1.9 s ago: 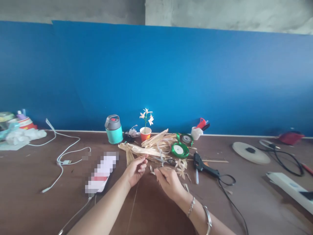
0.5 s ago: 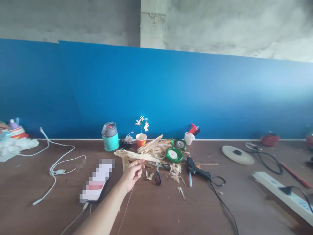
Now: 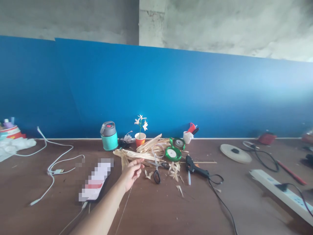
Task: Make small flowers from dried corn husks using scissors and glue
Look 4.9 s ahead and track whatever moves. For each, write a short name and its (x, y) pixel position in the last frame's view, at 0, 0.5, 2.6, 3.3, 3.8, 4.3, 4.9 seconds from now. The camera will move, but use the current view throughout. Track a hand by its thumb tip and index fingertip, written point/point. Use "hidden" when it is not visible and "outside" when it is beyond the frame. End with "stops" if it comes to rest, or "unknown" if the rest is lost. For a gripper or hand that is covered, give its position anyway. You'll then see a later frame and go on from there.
wide dried corn husk piece: (125, 161) (125, 161) (123, 151) (145, 136) (147, 138) (147, 140) (131, 142)
left hand: (143, 165)/(144, 160) (144, 169)/(146, 164) (122, 157)/(119, 146) (150, 141)/(149, 141) (152, 144)/(152, 143) (152, 146)/(151, 149) (134, 145)/(132, 145)

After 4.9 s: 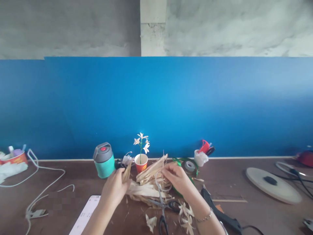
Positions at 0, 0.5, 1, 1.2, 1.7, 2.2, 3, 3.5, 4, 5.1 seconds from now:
wide dried corn husk piece: (127, 174) (116, 185) stops
thin corn husk strip: (163, 163) (148, 179) (147, 179) (148, 180) (147, 181) (146, 182) (150, 176) (145, 176) (147, 179) (147, 178)
left hand: (131, 175)/(129, 174) (153, 177)/(151, 186) (153, 178)/(153, 184) (150, 176)/(153, 180) (148, 175)/(148, 178) (149, 174)/(150, 178) (152, 177)/(150, 182) (147, 172)/(148, 177) (150, 173)/(151, 177) (147, 172)/(147, 176)
right hand: (164, 170)/(164, 176) (149, 188)/(150, 196) (149, 191)/(151, 196) (149, 190)/(155, 193) (150, 190)/(154, 192) (146, 184)/(146, 196) (147, 190)/(154, 193) (153, 172)/(150, 187) (146, 184)/(145, 196) (149, 185)/(152, 191)

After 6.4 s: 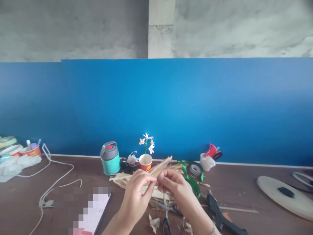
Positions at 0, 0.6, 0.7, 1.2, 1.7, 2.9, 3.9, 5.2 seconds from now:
left hand: (152, 181)/(156, 185) (149, 183)/(156, 181) (150, 183)/(156, 184) (153, 183)/(156, 190) (156, 186)/(157, 193) (155, 181)/(154, 190) stops
right hand: (158, 174)/(160, 182) (159, 173)/(158, 182) (159, 174)/(158, 184) (158, 177)/(158, 182) (165, 189)/(161, 192) (161, 189)/(157, 181) (165, 184)/(160, 185) (165, 186)/(160, 188)

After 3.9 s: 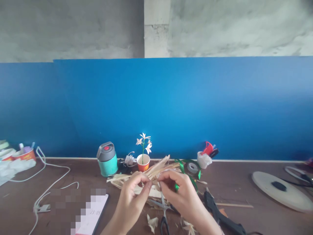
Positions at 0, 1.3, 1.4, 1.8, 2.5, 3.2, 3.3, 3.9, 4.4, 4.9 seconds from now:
left hand: (151, 181)/(150, 190) (150, 180)/(149, 189) (150, 181)/(149, 190) (149, 181)/(149, 188) (151, 184)/(154, 185) (150, 185)/(154, 190) (149, 185)/(153, 190) (152, 186)/(156, 189) (148, 176)/(148, 185) (155, 183)/(154, 172)
right hand: (162, 183)/(158, 185) (162, 185)/(157, 187) (163, 185)/(158, 187) (163, 183)/(159, 186) (160, 188)/(155, 191) (159, 186)/(158, 193) (160, 185)/(158, 193) (163, 186)/(160, 192) (155, 190)/(152, 194) (154, 181)/(150, 187)

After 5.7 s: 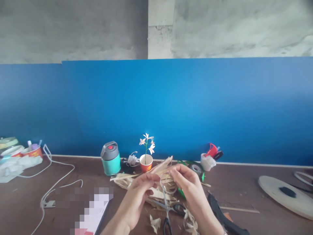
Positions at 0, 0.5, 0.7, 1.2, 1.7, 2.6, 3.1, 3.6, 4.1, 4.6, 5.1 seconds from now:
thin corn husk strip: (160, 179) (153, 176) (154, 176) (161, 181) (161, 181) (159, 181) (158, 183) (159, 177) (161, 181) (162, 184) (161, 181)
left hand: (156, 181)/(158, 179) (146, 180)/(148, 186) (147, 179)/(148, 187) (160, 180)/(159, 189) (161, 184)/(159, 190) (158, 182)/(156, 188) (162, 185)/(158, 190) (159, 178)/(158, 180) (164, 182)/(160, 191) (165, 185)/(161, 188) (162, 181)/(159, 190)
right hand: (170, 168)/(172, 177) (168, 169)/(172, 179) (168, 169)/(171, 179) (161, 179)/(164, 187) (162, 181)/(160, 185) (165, 180)/(165, 187) (160, 180)/(158, 183) (164, 172)/(168, 181) (166, 169)/(163, 179) (160, 178)/(161, 186) (161, 175)/(157, 180)

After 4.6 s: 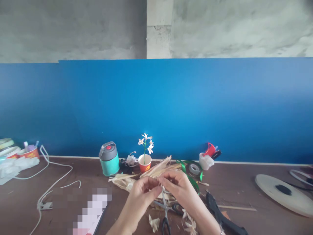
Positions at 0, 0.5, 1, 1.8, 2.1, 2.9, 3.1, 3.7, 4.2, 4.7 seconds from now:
thin corn husk strip: (160, 183) (159, 180) (159, 182) (161, 180) (160, 180) (159, 181) (159, 183) (160, 183) (160, 185) (153, 178)
left hand: (163, 185)/(160, 188) (161, 181)/(157, 190) (162, 183)/(159, 191) (160, 181)/(161, 183) (160, 180)/(158, 192) (161, 184)/(159, 191) (163, 184)/(159, 191) (163, 183)/(159, 193) (161, 183)/(160, 193) (153, 175)/(152, 183)
right hand: (158, 177)/(159, 186) (159, 175)/(156, 179) (159, 177)/(160, 186) (163, 169)/(164, 180) (160, 172)/(160, 182) (161, 171)/(159, 179) (158, 175)/(159, 183) (158, 175)/(161, 183) (158, 174)/(161, 183) (184, 157)/(178, 163)

